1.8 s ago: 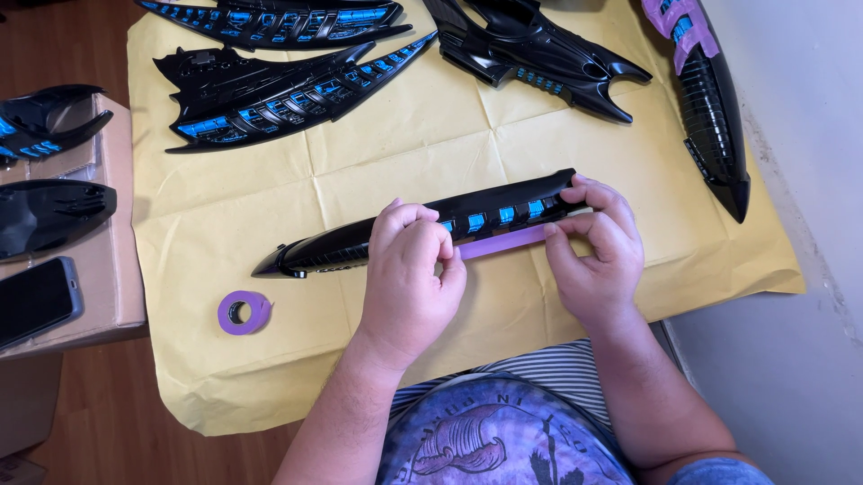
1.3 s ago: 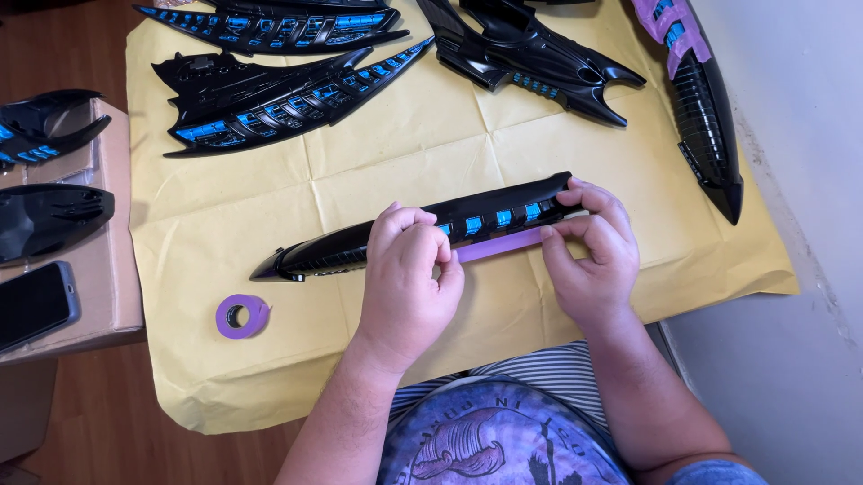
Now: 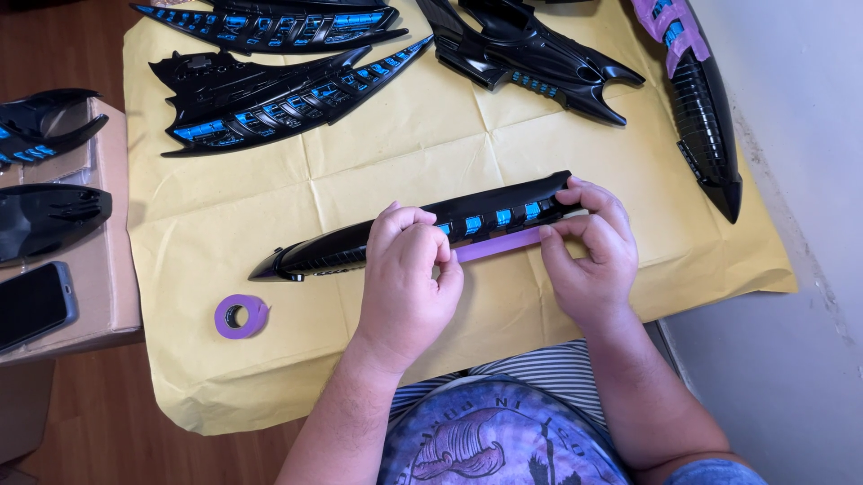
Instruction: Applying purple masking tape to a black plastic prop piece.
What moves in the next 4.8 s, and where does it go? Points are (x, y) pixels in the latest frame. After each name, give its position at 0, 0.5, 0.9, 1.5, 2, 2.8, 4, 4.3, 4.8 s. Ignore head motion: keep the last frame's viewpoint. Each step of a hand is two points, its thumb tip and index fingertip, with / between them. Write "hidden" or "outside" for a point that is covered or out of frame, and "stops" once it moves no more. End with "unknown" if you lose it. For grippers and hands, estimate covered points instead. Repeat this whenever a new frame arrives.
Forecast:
purple tape strip: (498, 244) (497, 244) (498, 243) (498, 240) (498, 241) (497, 240) (500, 240) (502, 238) (476, 246)
left hand: (444, 249)/(442, 263) (444, 249)/(442, 263) (444, 249)/(442, 263) (445, 247)/(444, 258) (444, 246)/(445, 259) (441, 244)/(444, 258) (460, 239)/(444, 203) (470, 236)/(447, 210) (445, 223)/(448, 209)
right hand: (548, 222)/(552, 232) (548, 222)/(552, 232) (547, 221)/(551, 231) (550, 219)/(554, 231) (550, 219)/(554, 230) (549, 219)/(553, 231) (529, 217)/(557, 177) (529, 217)/(545, 178) (495, 222)/(511, 187)

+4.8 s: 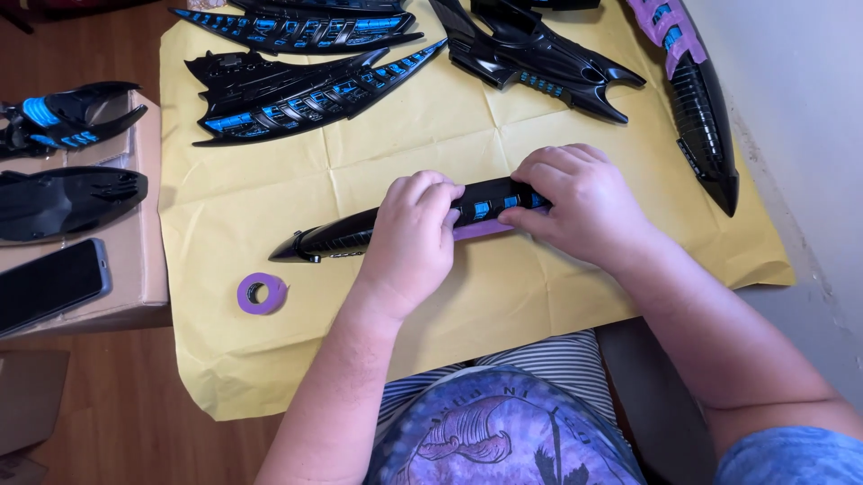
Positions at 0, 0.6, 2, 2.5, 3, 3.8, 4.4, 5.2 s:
purple tape strip: (485, 228) (477, 227) (512, 220) stops
left hand: (456, 209)/(459, 196) (449, 208)/(460, 191) (457, 205)/(476, 176) (486, 215)/(481, 174) (505, 229)/(485, 173) (500, 227)/(486, 175) (504, 231)/(484, 174) (475, 221)/(486, 173)
right hand: (502, 210)/(518, 177) (448, 223)/(473, 190) (511, 212)/(513, 188) (535, 211)/(531, 176) (526, 212)/(527, 173) (517, 246)/(507, 217) (527, 250)/(525, 215) (542, 244)/(550, 207)

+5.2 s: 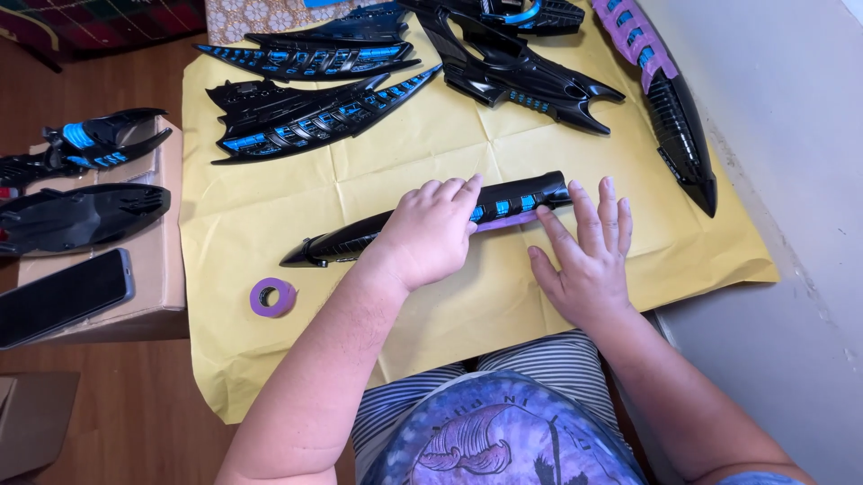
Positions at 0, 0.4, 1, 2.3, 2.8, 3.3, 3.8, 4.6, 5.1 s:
purple masking tape roll: (272, 296) (272, 296) (268, 299) (412, 283) (426, 298) (397, 292) (410, 291) (331, 285) (298, 286)
purple tape strip: hidden hidden hidden (470, 282) (474, 295) (443, 304) (437, 336) (471, 287) (492, 257)
left hand: (469, 224)/(479, 180) (472, 217)/(482, 182) (276, 316)/(268, 305) (432, 288)/(412, 292) (442, 314)/(421, 314) (423, 303)/(394, 310) (425, 308)/(403, 313) (334, 291)/(342, 296) (424, 291)/(430, 252)
right hand: (533, 244)/(539, 209) (502, 258)/(496, 221) (494, 285)/(493, 275) (506, 269)/(510, 276) (471, 321)/(467, 265) (455, 303)/(455, 301) (432, 302)/(428, 280) (433, 418)/(436, 411) (525, 263)/(512, 229)

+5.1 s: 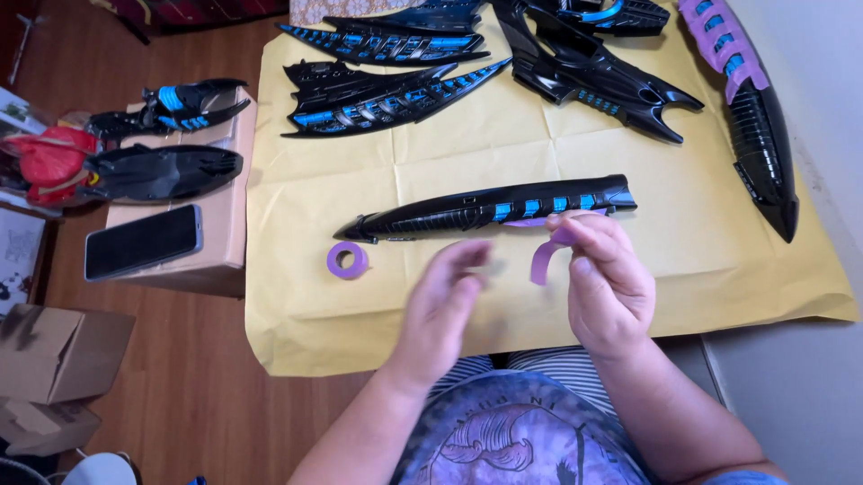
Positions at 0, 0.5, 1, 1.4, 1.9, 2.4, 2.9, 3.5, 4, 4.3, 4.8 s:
purple tape strip: (546, 252) (604, 289) (584, 284) (570, 260) (560, 176) (553, 187) stops
left hand: (473, 277)/(482, 240) (567, 307)/(561, 305) (546, 291)/(547, 288) (525, 263)/(533, 259) (516, 178)/(507, 157) (512, 186)/(507, 172) (508, 188)/(510, 179) stops
right hand: (579, 262)/(571, 226) (600, 290)/(639, 260) (612, 278)/(636, 261) (602, 255)/(613, 252) (608, 171)/(608, 169) (597, 178)/(594, 179) stops

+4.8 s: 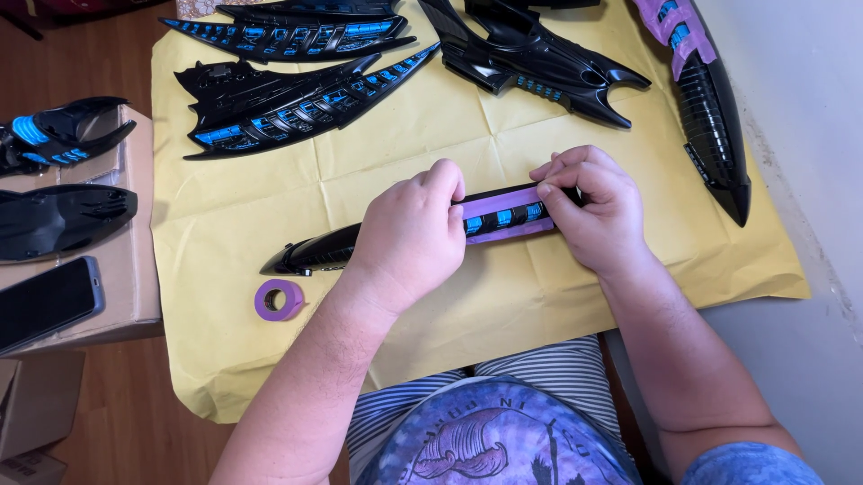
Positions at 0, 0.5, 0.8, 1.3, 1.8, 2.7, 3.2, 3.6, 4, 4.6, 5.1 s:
purple masking tape roll: (279, 299) (279, 299) (279, 299) (279, 299) (279, 299) (279, 299) (279, 299) (279, 299) (279, 299) (350, 326) (376, 331)
purple tape strip: (500, 202) (500, 202) (500, 202) (477, 219) stops
left hand: (452, 210)/(454, 198) (451, 211)/(453, 200) (454, 209)/(456, 201) (422, 220)/(444, 194) (483, 262)/(436, 191) (467, 276)/(428, 192) (465, 274)/(429, 193) (465, 275)/(427, 194) (427, 267)/(400, 206) (353, 362)/(343, 348) (400, 339)/(373, 352)
right hand: (542, 183)/(544, 191) (542, 184)/(544, 192) (541, 186)/(545, 191) (535, 212)/(532, 189) (535, 225)/(546, 171) (453, 262)/(442, 217) (521, 244)/(517, 198) (486, 252)/(487, 198) (549, 238)/(574, 181) (403, 346)/(394, 306) (479, 316)/(480, 323)

